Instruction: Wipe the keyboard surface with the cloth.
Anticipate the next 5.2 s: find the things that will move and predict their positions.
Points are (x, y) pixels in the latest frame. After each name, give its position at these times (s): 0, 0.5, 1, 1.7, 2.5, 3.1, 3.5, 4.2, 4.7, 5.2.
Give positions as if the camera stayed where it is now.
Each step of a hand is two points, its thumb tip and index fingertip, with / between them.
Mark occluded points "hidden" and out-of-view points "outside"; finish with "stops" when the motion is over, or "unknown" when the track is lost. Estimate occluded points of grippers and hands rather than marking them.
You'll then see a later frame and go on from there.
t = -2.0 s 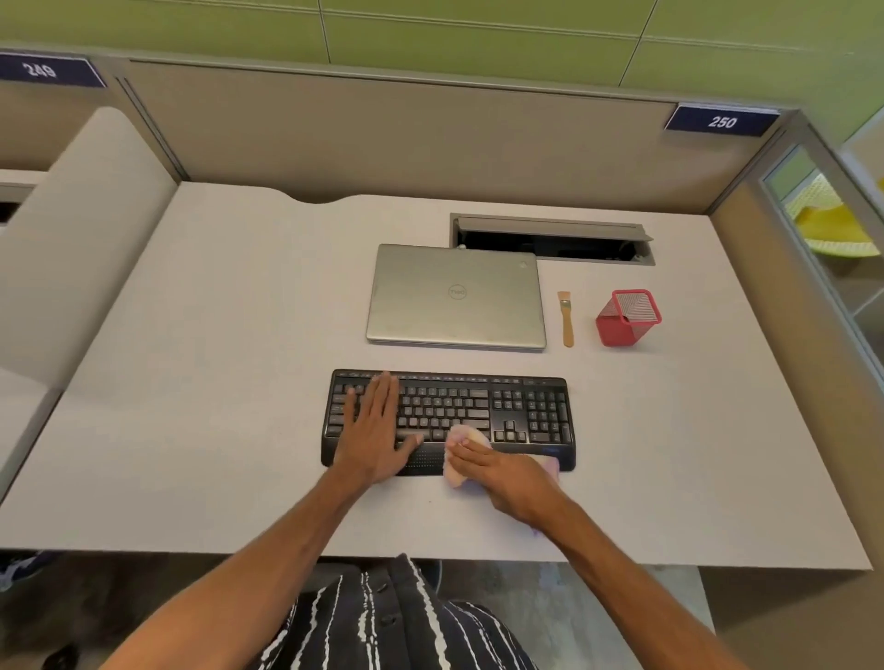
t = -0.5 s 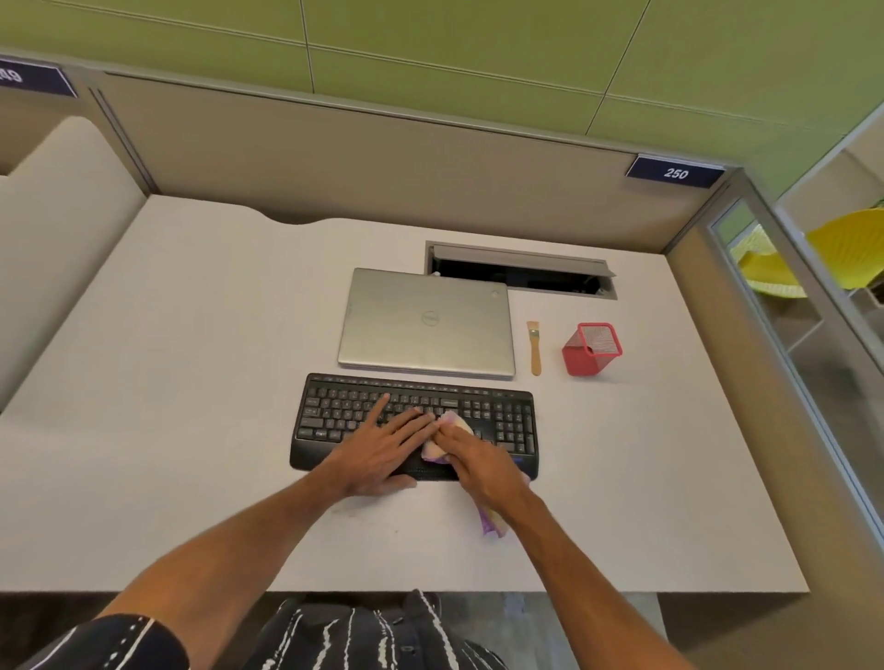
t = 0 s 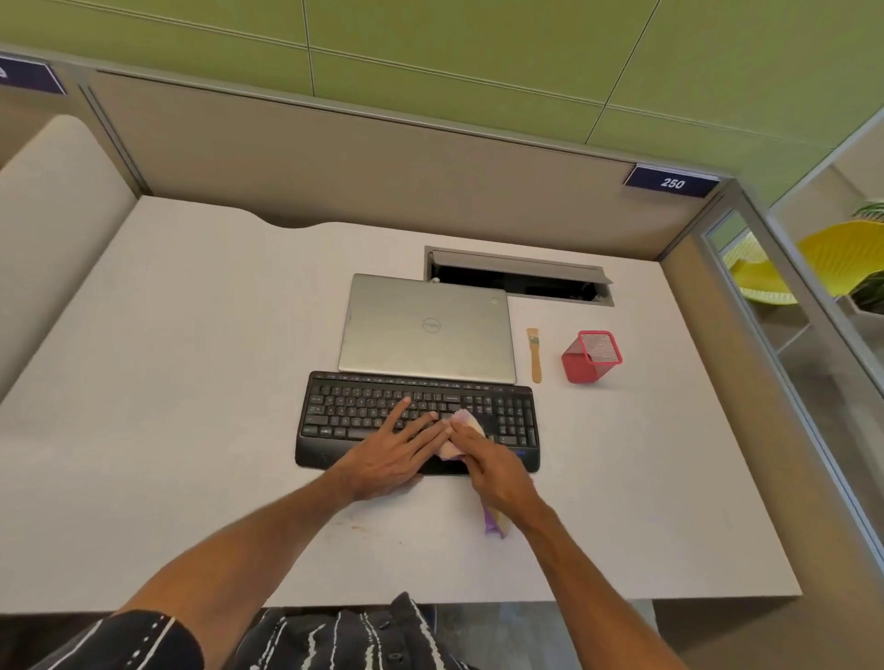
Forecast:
black keyboard: (418, 423) (427, 399) (437, 389) (440, 385) (430, 398) (427, 415) (426, 421) (420, 424) stops
pink and yellow patterned cloth: (477, 463) (595, 473) (547, 457) (336, 480) (480, 521) (564, 539) (522, 537) (608, 602) (574, 574) (436, 626)
left hand: (425, 473)/(443, 425) (428, 413)/(434, 366) (425, 388)/(430, 346) (411, 388)/(424, 349) (411, 420)/(418, 369) (407, 450)/(427, 415) (406, 460)/(431, 427) (402, 474)/(429, 433) (404, 476)/(426, 427) (402, 489)/(415, 440)
right hand: (463, 457)/(448, 425) (606, 436)/(614, 421) (538, 441)/(540, 415) (296, 472)/(276, 448) (472, 536)/(441, 511) (558, 545)/(542, 508) (517, 545)/(509, 505) (609, 566)/(583, 541) (581, 556)/(575, 526) (429, 619)/(407, 587)

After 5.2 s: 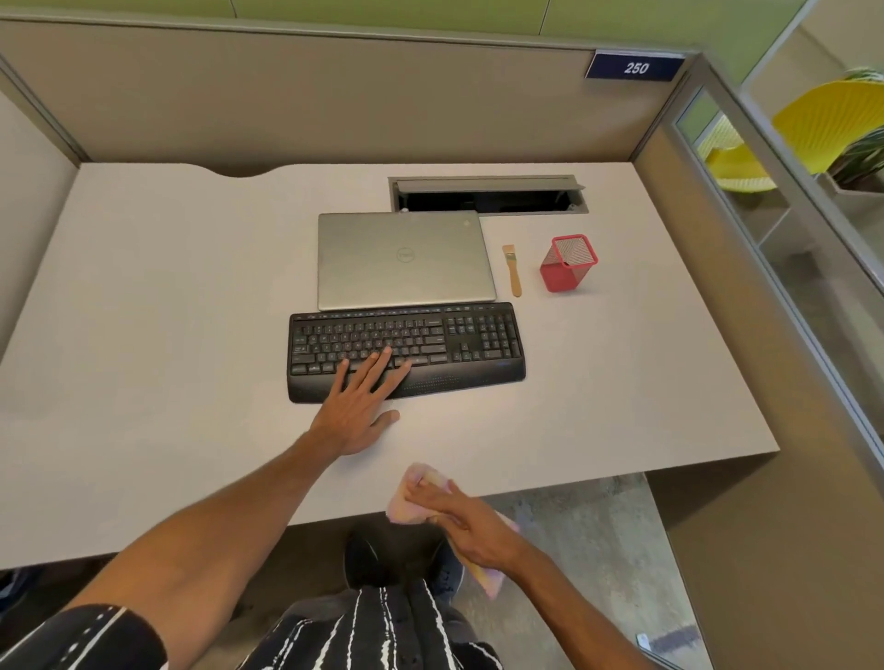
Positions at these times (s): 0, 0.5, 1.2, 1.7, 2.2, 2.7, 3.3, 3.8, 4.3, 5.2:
pink and yellow patterned cloth: (449, 525) (452, 533) (580, 412) (606, 360) (585, 363) stops
small wooden brush: (512, 269) (512, 269) (512, 269) (512, 269) (512, 269) (512, 269) (512, 269) (512, 260) (507, 264) (542, 246)
left hand: (398, 410)/(403, 362) (396, 411)/(401, 368) (487, 383)/(498, 341) (548, 346)/(555, 306) (544, 334)/(548, 295) (539, 334)/(542, 296) (519, 307)/(517, 270) (496, 268)/(491, 231) (483, 267)/(477, 231) (504, 274)/(502, 234)
right hand: (436, 512)/(413, 489) (429, 506)/(409, 485) (579, 374)/(569, 366) (610, 352)/(594, 318) (578, 342)/(579, 322) (574, 346)/(581, 319) (530, 294)/(529, 284) (514, 268)/(518, 255) (506, 267)/(521, 256) (550, 227)/(554, 235)

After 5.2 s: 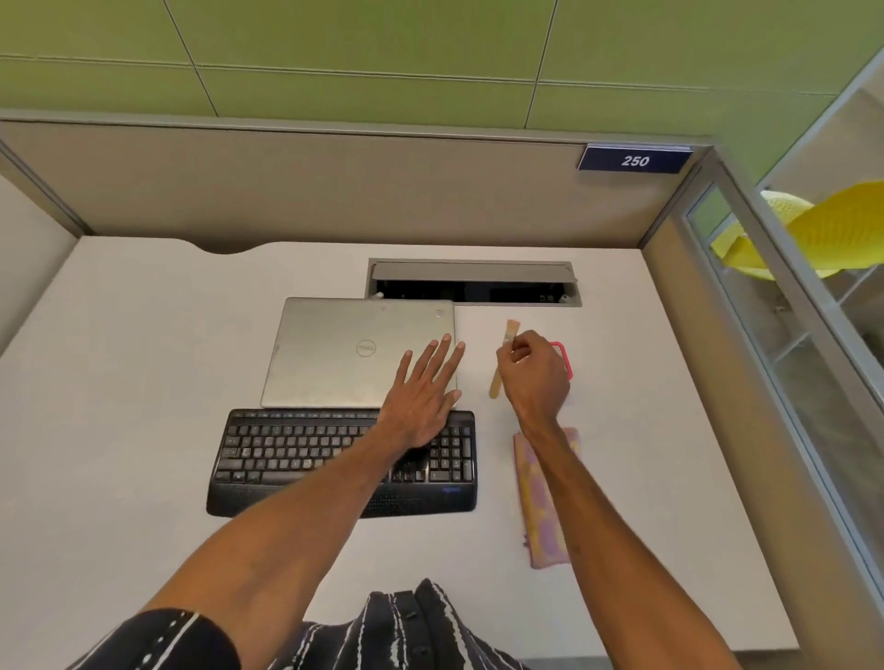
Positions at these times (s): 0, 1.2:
small wooden brush: (503, 359) (541, 361)
left hand: (457, 388)/(456, 344) (525, 398)/(525, 359)
right hand: (508, 344)/(512, 352) (546, 356)/(556, 356)

